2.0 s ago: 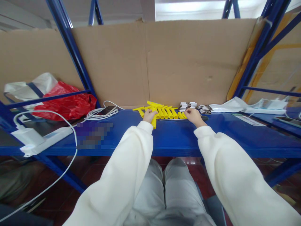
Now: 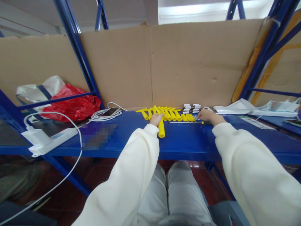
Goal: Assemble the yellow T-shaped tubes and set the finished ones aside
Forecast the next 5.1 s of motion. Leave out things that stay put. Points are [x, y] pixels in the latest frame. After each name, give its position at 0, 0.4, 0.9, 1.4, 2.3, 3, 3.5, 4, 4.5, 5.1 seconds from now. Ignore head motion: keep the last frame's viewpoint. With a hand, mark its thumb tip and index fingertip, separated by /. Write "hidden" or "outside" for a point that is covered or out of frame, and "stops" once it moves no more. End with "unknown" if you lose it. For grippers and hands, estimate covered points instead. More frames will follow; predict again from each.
right hand: [197, 118]/[196, 118] [199, 119]/[195, 119] [198, 119]/[196, 120] [198, 121]/[198, 121] [197, 120]/[196, 117] [198, 121]/[196, 121] [198, 120]/[195, 118] [197, 117]/[195, 117] [173, 112]/[170, 112] [171, 114]/[169, 116]

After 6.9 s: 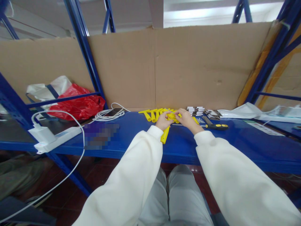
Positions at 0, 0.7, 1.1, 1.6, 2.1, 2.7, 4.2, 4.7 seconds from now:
left hand: [173, 121]/[172, 113] [173, 120]/[171, 112] [173, 121]/[171, 112] [173, 121]/[171, 113] [172, 120]/[171, 112] [173, 120]/[174, 112] [172, 116]/[166, 108] [173, 116]/[166, 108]
right hand: [175, 115]/[173, 116] [174, 114]/[172, 116] [174, 115]/[173, 115] [174, 115]/[173, 115] [175, 116]/[171, 116] [177, 113]/[177, 111] [202, 120]/[201, 121] unknown

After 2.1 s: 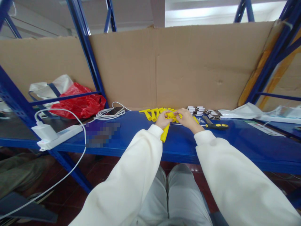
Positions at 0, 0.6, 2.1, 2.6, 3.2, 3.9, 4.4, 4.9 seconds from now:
left hand: [172, 120]/[171, 112] [173, 120]/[174, 111] [173, 116]/[167, 107] [173, 116]/[167, 107] [176, 117]/[172, 110] [177, 119]/[174, 111] stops
right hand: [176, 115]/[172, 116] [178, 113]/[177, 110] [202, 120]/[201, 120] unknown

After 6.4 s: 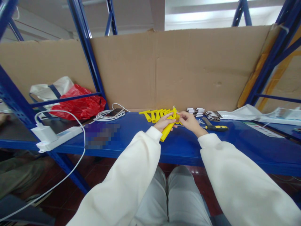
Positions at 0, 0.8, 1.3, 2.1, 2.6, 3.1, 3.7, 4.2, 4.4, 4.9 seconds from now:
yellow T-shaped tube: [170, 126] [168, 123] [165, 123] [161, 123] stops
long black and yellow screwdriver: [202, 127] [202, 127] [200, 127] [200, 114] [201, 111] stops
left hand: [177, 120]/[174, 112] [174, 116]/[169, 108] [170, 115]/[163, 108] [166, 115]/[159, 109] [168, 117]/[162, 110] [168, 116]/[162, 110] [167, 117]/[161, 110] [169, 115]/[162, 110] stops
right hand: [178, 118]/[175, 117] [191, 114]/[187, 112] [210, 128]/[209, 128] [212, 114]/[210, 112] [211, 112]/[211, 110] stops

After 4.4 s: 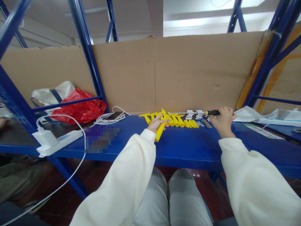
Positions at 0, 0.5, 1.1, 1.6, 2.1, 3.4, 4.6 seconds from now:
long black and yellow screwdriver: [200, 113] [200, 113] [195, 111] [190, 112] [189, 112] [192, 111] [189, 110]
left hand: [168, 118]/[162, 113] [169, 118]/[162, 113] [165, 116]/[159, 111] [162, 117]/[156, 111] [163, 117]/[156, 111] [164, 119]/[157, 112] [161, 118]/[156, 111]
right hand: [210, 114]/[210, 112] [210, 114]/[210, 112] [206, 113]/[212, 109] [203, 114]/[211, 109] [212, 105]/[216, 110] [221, 98]/[217, 107] [214, 101]/[217, 110]

